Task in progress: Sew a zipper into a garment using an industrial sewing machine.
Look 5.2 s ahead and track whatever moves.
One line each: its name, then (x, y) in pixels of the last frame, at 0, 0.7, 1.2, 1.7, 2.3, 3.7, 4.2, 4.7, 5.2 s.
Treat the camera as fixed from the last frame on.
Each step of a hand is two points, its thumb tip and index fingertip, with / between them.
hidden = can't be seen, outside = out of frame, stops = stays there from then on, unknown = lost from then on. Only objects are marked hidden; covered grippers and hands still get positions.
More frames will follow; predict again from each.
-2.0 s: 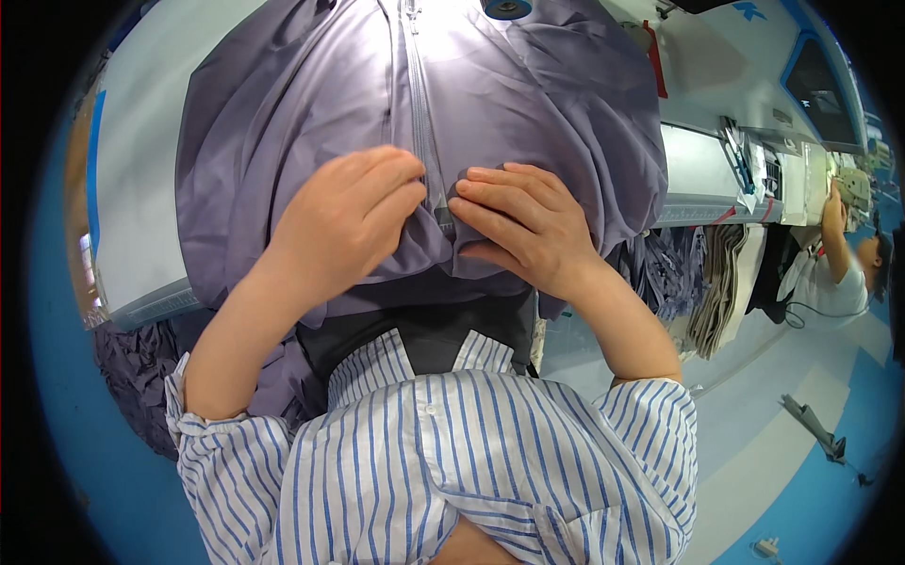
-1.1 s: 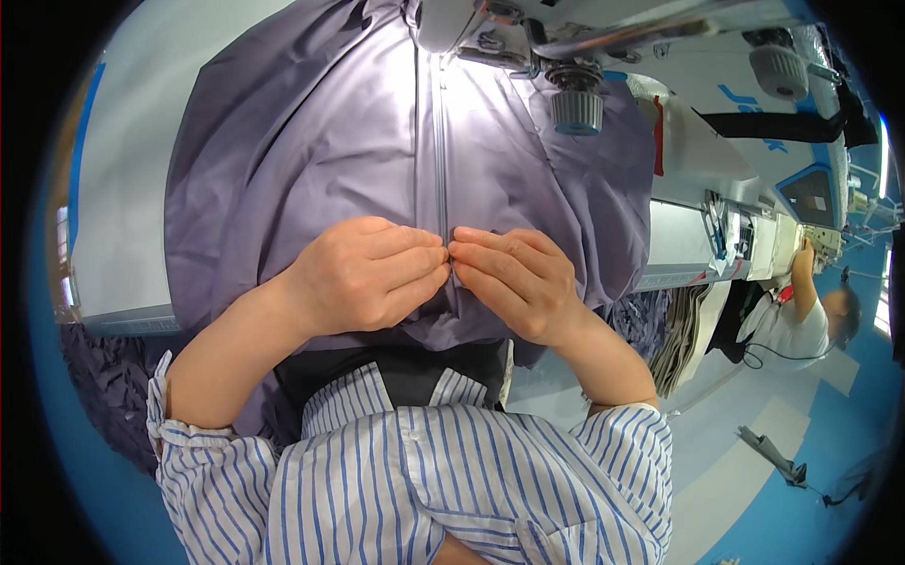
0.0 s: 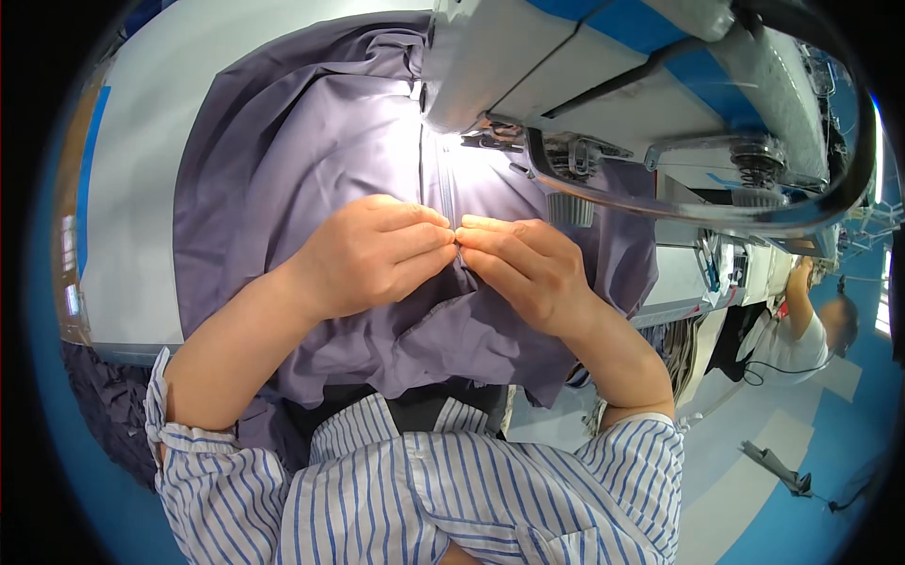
purple garment with zipper: (428, 209) (427, 231) (428, 243) (430, 248) (434, 238) (433, 231) (430, 230) (430, 223) (429, 215)
left hand: (438, 258)/(445, 251) (384, 372)/(416, 347) (452, 349)/(450, 323) (481, 362)/(479, 365) (467, 343)/(469, 336) (415, 303)/(431, 294) (432, 319)/(440, 314) (435, 320)/(439, 318) (434, 303)/(442, 300)
right hand: (483, 271)/(476, 258) (505, 364)/(492, 296) (505, 323)/(514, 316) (494, 327)/(504, 318) (480, 338)/(493, 333) (478, 316)/(469, 295) (472, 324)/(464, 307) (472, 323)/(463, 307) (474, 305)/(467, 291)

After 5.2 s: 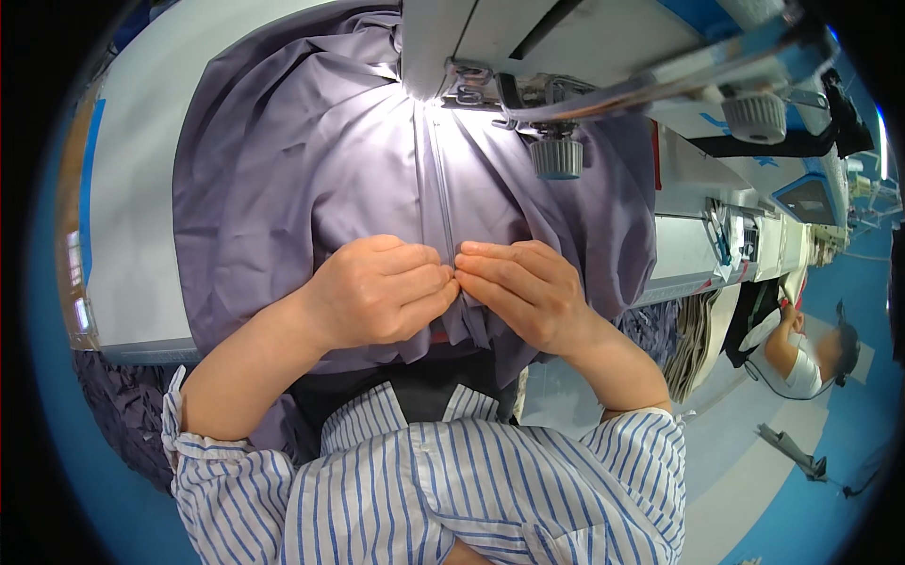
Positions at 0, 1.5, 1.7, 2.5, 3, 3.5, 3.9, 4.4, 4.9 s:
purple garment with zipper: (424, 201) (429, 220) (427, 215) (430, 207) (429, 208) (427, 205) (425, 207) (429, 200) (423, 199)
left hand: (435, 291)/(442, 287) (463, 299)/(470, 265) (464, 279)/(470, 260) (458, 278)/(464, 256) (451, 308)/(450, 298) (432, 308)/(438, 301) (444, 312)/(441, 311) (425, 227)/(447, 171) (402, 230)/(439, 181)
right hand: (477, 292)/(468, 276) (509, 272)/(508, 258) (491, 286)/(496, 258) (474, 270)/(495, 265) (463, 304)/(458, 276) (469, 304)/(467, 280) (470, 311)/(465, 290) (469, 303)/(465, 290) (476, 314)/(464, 299)

